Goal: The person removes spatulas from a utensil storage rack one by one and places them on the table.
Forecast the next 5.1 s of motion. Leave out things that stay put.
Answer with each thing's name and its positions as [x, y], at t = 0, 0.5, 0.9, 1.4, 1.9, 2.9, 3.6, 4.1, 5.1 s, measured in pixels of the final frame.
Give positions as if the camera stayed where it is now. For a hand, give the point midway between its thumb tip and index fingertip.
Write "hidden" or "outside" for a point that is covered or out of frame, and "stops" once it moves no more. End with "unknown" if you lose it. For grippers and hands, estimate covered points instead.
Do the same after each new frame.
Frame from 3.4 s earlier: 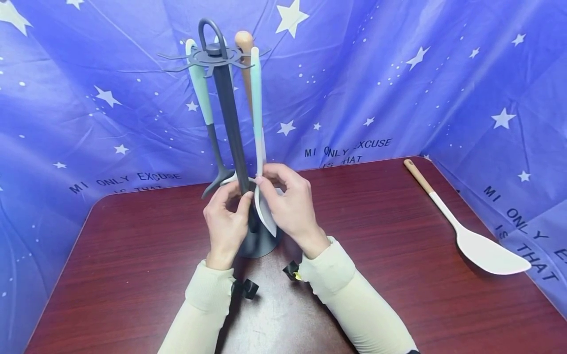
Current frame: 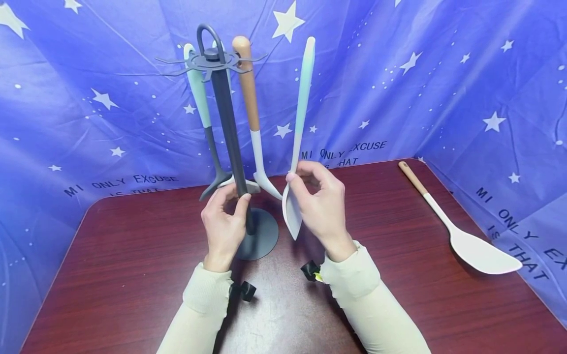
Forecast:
white spatula with mint handle: [297, 148] [301, 150] [311, 152] [320, 157] [327, 157] [360, 167] [368, 176] [378, 183] [403, 198]
right hand: [298, 174] [303, 173] [313, 175] [323, 178] [330, 176] [363, 183] [375, 190] [385, 195] [410, 207]

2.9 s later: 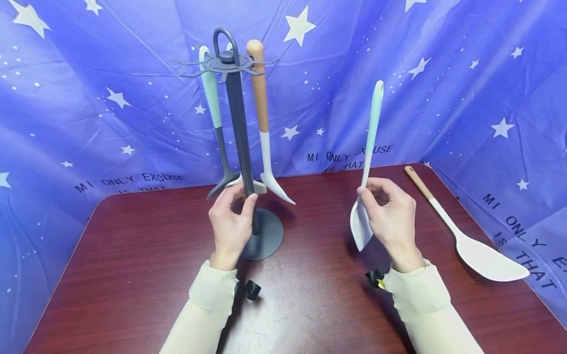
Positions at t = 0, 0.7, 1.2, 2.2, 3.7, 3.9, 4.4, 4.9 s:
white spatula with mint handle: [367, 170] [375, 179] [384, 186] [409, 202] [415, 220] [415, 221] [417, 225] [416, 229]
right hand: [370, 186] [382, 193] [392, 198] [416, 211] [426, 227] [426, 229] [428, 232] [427, 237]

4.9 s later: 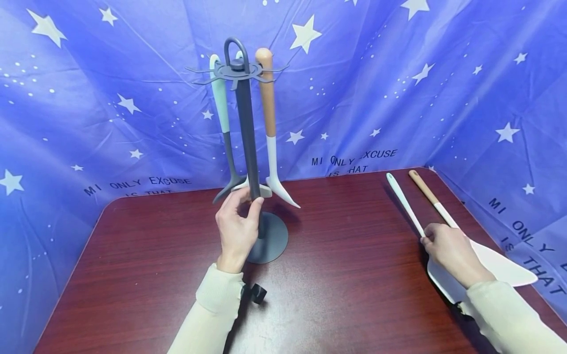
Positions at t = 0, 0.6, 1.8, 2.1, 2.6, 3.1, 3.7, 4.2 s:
right hand: [432, 241] [433, 238] [430, 241] [428, 240] [411, 225] [390, 214] [362, 204] [343, 203]

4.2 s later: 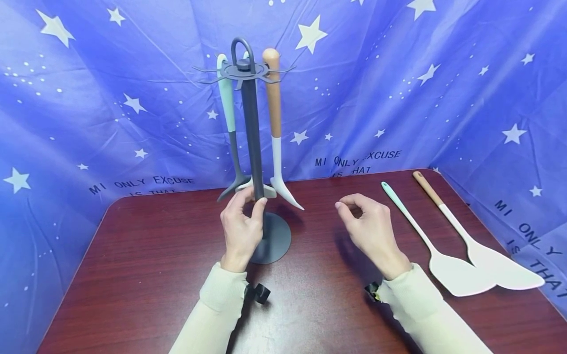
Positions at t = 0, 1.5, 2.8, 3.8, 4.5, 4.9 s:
pale lavender spatula with wooden handle: [276, 142] [276, 142] [282, 150] stops
right hand: [347, 204] [315, 196] [299, 185] [290, 178] [291, 176] [289, 169]

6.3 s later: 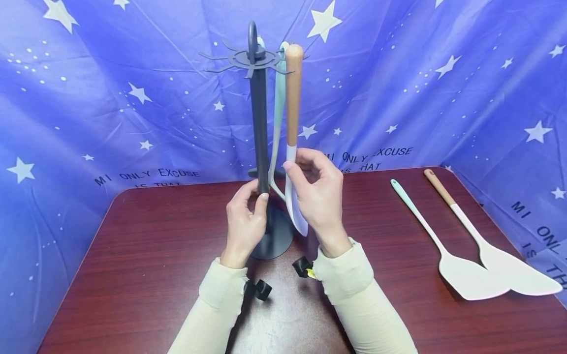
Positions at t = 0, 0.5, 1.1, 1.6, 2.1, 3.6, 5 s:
pale lavender spatula with wooden handle: [291, 148] [292, 147] [293, 147] [295, 147] [297, 147] [303, 147] [309, 147]
right hand: [295, 159] [296, 159] [297, 159] [298, 158] [300, 159] [306, 160] [311, 159]

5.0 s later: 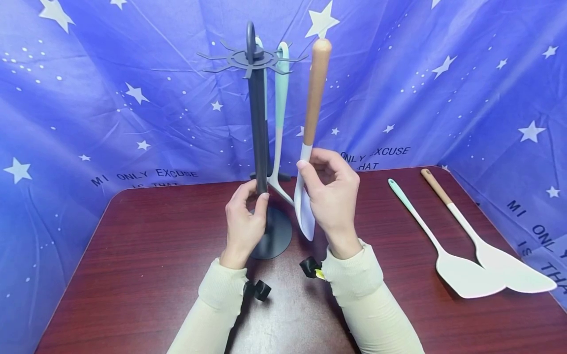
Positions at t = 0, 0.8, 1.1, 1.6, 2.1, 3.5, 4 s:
pale lavender spatula with wooden handle: [307, 147] [312, 146] [313, 146] [315, 148] [317, 149] [320, 153] [320, 153]
right hand: [310, 158] [315, 158] [316, 157] [318, 159] [320, 159] [323, 163] [323, 164]

